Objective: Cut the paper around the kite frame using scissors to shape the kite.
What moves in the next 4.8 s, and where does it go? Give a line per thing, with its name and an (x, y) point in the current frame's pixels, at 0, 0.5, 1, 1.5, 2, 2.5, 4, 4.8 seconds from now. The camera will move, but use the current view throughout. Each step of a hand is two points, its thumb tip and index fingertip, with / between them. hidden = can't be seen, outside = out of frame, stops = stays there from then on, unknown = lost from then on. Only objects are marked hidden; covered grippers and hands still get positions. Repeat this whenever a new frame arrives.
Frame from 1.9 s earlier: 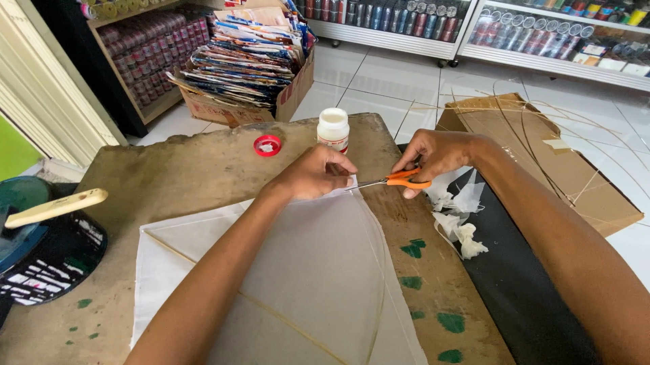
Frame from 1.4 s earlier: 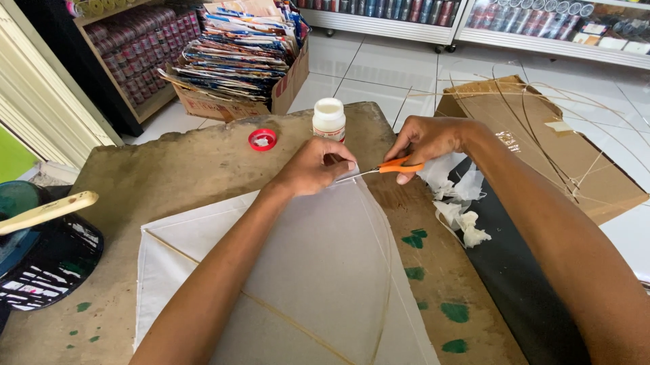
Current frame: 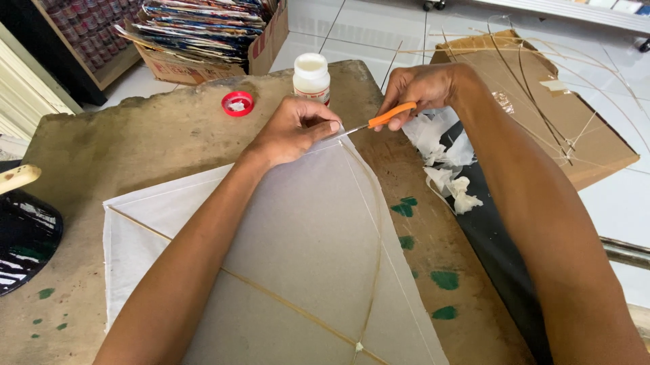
orange-handled scissors: (378, 121) (373, 125) (368, 127) (361, 130) (358, 132) (351, 136) (349, 143) (342, 146)
left hand: (339, 125)/(342, 130) (338, 131)/(342, 126) (338, 130)/(342, 125) (339, 132)/(342, 127) (338, 132)/(341, 126) (338, 132)/(341, 126) (319, 149)/(318, 148) (320, 148)/(320, 147)
right hand: (391, 128)/(375, 128) (388, 138)/(367, 132) (382, 140)/(363, 136) (377, 145)/(355, 138) (374, 147)/(352, 140) (367, 153)/(345, 144) (364, 161)/(344, 152) (357, 163)/(337, 153)

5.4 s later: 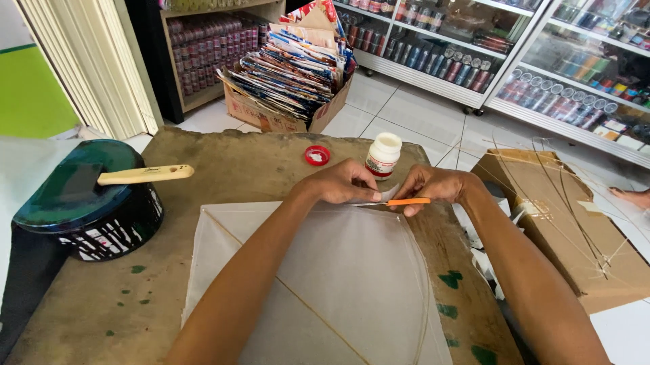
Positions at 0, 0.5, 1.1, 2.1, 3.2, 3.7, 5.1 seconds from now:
orange-handled scissors: (394, 203) (390, 204) (384, 203) (376, 206) (376, 204) (377, 203) (369, 203)
white paper kite with bamboo frame: (320, 287) (321, 286) (321, 289) (321, 291) (329, 290) stops
left hand: (381, 200)/(380, 197) (383, 201)/(380, 199) (387, 199)/(386, 196) (387, 195)/(381, 197) (350, 196)/(354, 196) (352, 196)/(356, 192) (356, 195)/(361, 191)
right hand: (405, 221)/(387, 206) (402, 222)/(383, 208) (396, 220)/(380, 210) (387, 223)/(380, 215) (387, 220)/(377, 210) (387, 221)/(389, 214) (381, 219)/(372, 211)

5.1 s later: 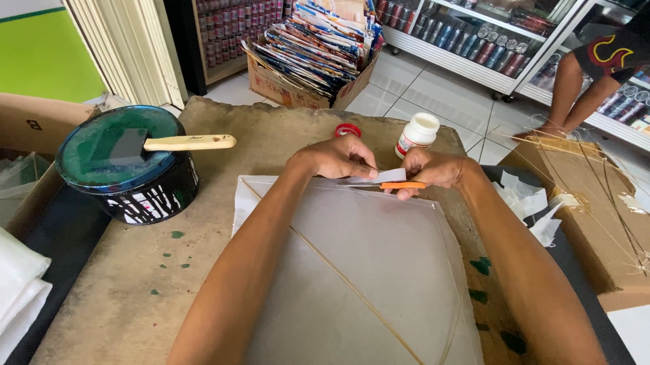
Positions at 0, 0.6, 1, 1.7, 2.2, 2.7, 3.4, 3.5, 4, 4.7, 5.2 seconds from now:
orange-handled scissors: (388, 186) (386, 185) (379, 184) (378, 186) (384, 189) (384, 188) (378, 187) (377, 188) (374, 187) stops
left hand: (376, 177)/(381, 173) (376, 176)/(380, 172) (377, 175)/(382, 172) (378, 170)/(380, 169) (346, 180)/(342, 181) (347, 179)/(356, 175) stops
right hand: (400, 203)/(390, 194) (396, 206)/(387, 196) (389, 204)/(384, 196) (388, 205)/(387, 195) (393, 205)/(378, 192) (395, 203)/(381, 190) (388, 202)/(375, 191) (388, 201)/(374, 191) (383, 202)/(370, 192) stops

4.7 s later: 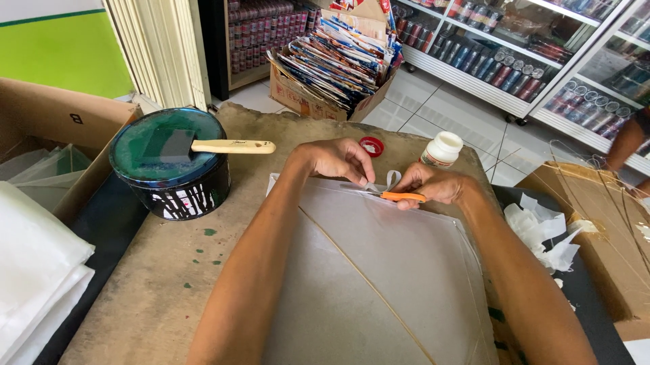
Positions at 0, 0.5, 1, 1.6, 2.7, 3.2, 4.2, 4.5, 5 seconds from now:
left hand: (366, 187)/(377, 180) (368, 188)/(377, 180) (373, 183)/(375, 181) (367, 182)/(377, 177) (377, 182)/(382, 174) (377, 181)/(382, 172) (377, 179)/(382, 172) (378, 177)/(381, 171) (364, 170)/(354, 177)

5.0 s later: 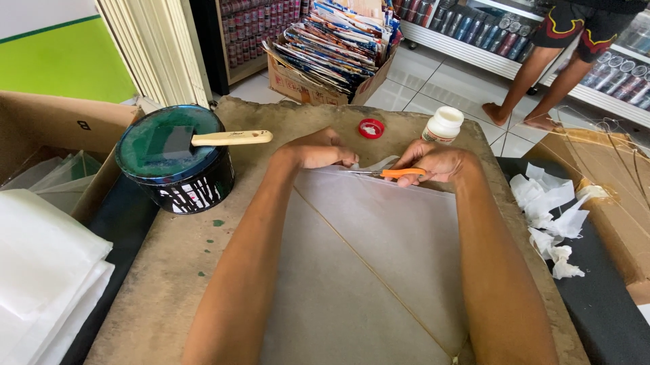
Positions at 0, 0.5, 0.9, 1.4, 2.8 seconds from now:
orange-handled scissors: (389, 173) (388, 173) (386, 174) (385, 174) (375, 173)
right hand: (401, 190)/(386, 178) (399, 187)/(386, 177) (398, 186)/(384, 176) (395, 188)/(382, 176) (386, 189)/(374, 177)

